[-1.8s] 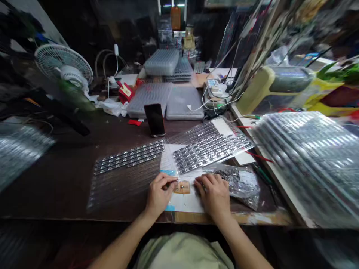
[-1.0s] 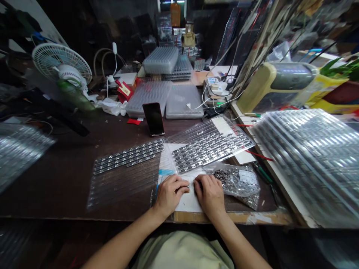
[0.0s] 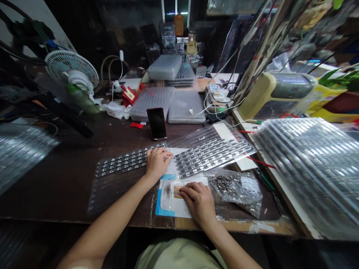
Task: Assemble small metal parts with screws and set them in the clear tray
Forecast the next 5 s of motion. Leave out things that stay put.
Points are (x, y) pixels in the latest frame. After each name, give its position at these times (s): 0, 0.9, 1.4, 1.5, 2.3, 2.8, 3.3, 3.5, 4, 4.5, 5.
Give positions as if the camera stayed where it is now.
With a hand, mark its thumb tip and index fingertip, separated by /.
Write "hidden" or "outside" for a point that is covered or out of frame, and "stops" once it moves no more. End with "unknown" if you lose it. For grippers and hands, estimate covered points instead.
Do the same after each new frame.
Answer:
small silver metal part: hidden (178, 190) (182, 192) (182, 192) (177, 186) (179, 185) (188, 192) (189, 192) (154, 158) hidden hidden
left hand: (171, 156)/(172, 155) (177, 189)/(180, 188) (182, 192)/(184, 190) (182, 192)/(184, 190) (176, 186)/(178, 184) (179, 183)/(182, 182) (189, 193)/(191, 191) (190, 194)/(192, 193) (159, 157)/(159, 157) (177, 154)/(176, 155) (171, 185)/(175, 182)
right hand: (182, 191)/(179, 190) (198, 186)/(197, 186) (199, 189)/(193, 187) (197, 189)/(193, 187) (197, 190)/(199, 179) (196, 190)/(195, 190) (201, 189)/(196, 187) (201, 190)/(195, 187) (182, 191)/(181, 191) (197, 187)/(195, 183) (192, 191)/(192, 191)

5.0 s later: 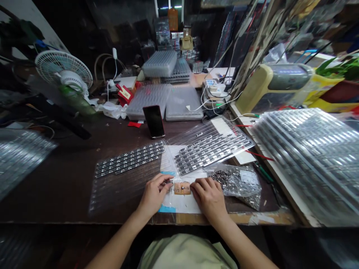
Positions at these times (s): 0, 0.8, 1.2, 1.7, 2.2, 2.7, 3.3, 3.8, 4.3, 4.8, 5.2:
small silver metal part: (169, 181) (182, 189) (183, 188) (176, 184) (187, 187) (189, 188) (157, 155) hidden hidden hidden hidden
small silver metal part: hidden hidden hidden hidden hidden hidden hidden hidden (172, 181) (182, 187) (182, 188)
left hand: (171, 183)/(175, 179) (181, 188)/(184, 186) (182, 188)/(185, 187) (176, 183)/(178, 182) (188, 187)/(190, 185) (190, 189)/(191, 189) (161, 154)/(162, 153) (177, 152)/(176, 153) (173, 183)/(178, 179) (180, 187)/(183, 185) (181, 188)/(184, 185)
right hand: (193, 187)/(192, 187) (196, 185)/(192, 183) (193, 186)/(192, 187) (191, 184)/(189, 179) (196, 183)/(196, 184) (198, 183)/(195, 182) (183, 189)/(181, 189) (187, 186)/(184, 181) (198, 187)/(195, 183) (200, 186)/(195, 181) (201, 185)/(194, 181)

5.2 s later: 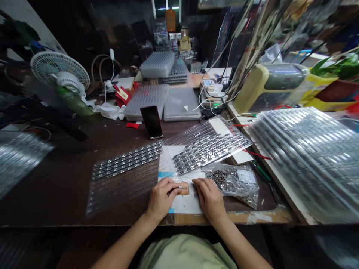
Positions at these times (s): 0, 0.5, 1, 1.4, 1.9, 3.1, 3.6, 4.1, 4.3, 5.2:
small silver metal part: (180, 188) (180, 188) (176, 184) (175, 182) (187, 188) hidden hidden hidden hidden hidden
left hand: (179, 188)/(182, 185) (179, 188)/(181, 187) (175, 184)/(177, 182) (175, 182)/(178, 181) (187, 188)/(190, 186) unknown
right hand: (199, 185)/(192, 181) (196, 186)/(192, 185) (182, 187)/(179, 182) (195, 188)/(193, 186) (199, 185)/(194, 183) unknown

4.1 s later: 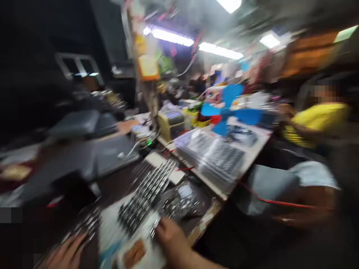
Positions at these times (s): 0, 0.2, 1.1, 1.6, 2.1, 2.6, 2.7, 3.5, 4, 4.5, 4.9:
small silver metal part: hidden hidden (108, 263) (128, 254) (123, 251) (118, 254) (119, 252) (136, 246) (110, 239) (86, 227) hidden
left hand: (100, 217)/(98, 207) (99, 230)/(105, 222) (111, 263)/(114, 256) (127, 255)/(130, 247) (121, 253)/(125, 249) (117, 253)/(120, 247) (117, 253)/(120, 247) (137, 246)/(139, 241) (114, 233)/(116, 230) (93, 222)/(95, 222) (106, 212)/(108, 208)
right hand: (158, 229)/(156, 229) (151, 231)/(150, 232) (146, 235)/(144, 234) (147, 230)/(140, 231) (133, 244)/(135, 244) (140, 239)/(135, 230) (145, 236)/(141, 228) (146, 231)/(143, 232) (145, 235)/(139, 236) (127, 253)/(125, 255) (151, 233)/(148, 226)

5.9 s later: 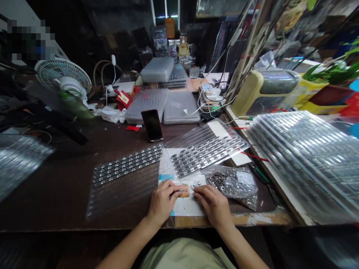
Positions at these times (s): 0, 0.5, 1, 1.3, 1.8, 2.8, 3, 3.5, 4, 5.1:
small silver metal part: (181, 191) (175, 186) (176, 181) (187, 189) (188, 190) (158, 156) hidden hidden hidden hidden
small silver metal part: hidden hidden hidden hidden hidden hidden hidden (170, 184) (180, 190) (174, 185)
left hand: (180, 191)/(184, 189) (173, 185)/(176, 183) (176, 182)/(179, 181) (187, 190)/(190, 188) (186, 189)/(189, 189) (163, 156)/(164, 156) (173, 155)/(173, 155) (172, 184)/(175, 181) (180, 190)/(183, 188) (174, 186)/(176, 185)
right hand: (198, 191)/(194, 190) (181, 189)/(179, 186) (195, 188)/(193, 188) (200, 188)/(195, 185) (200, 188)/(195, 185) (182, 189)/(179, 185) (198, 186)/(195, 182) (193, 189)/(192, 190) (196, 190)/(191, 188) (199, 189)/(197, 180)

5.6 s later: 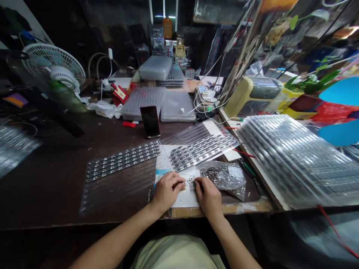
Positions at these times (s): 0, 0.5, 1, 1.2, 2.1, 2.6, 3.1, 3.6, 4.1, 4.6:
small silver metal part: (185, 182) (184, 183) (139, 163) hidden hidden hidden hidden hidden hidden hidden
small silver metal part: hidden hidden hidden hidden hidden hidden (175, 148) (158, 176) (157, 176) (155, 176)
left hand: (183, 182)/(185, 180) (184, 185)/(187, 185) (142, 162)/(143, 163) (142, 154)/(143, 151) (154, 133)/(147, 125) (143, 118)/(141, 114) (175, 147)/(175, 149) (159, 175)/(161, 172) (156, 176)/(160, 174) (155, 179)/(159, 176)
right hand: (197, 182)/(195, 182) (199, 182)/(195, 178) (187, 184)/(183, 182) (180, 184)/(178, 186) (180, 184)/(177, 186) (178, 182)/(177, 185) (178, 182)/(174, 181) (197, 185)/(196, 182) stops

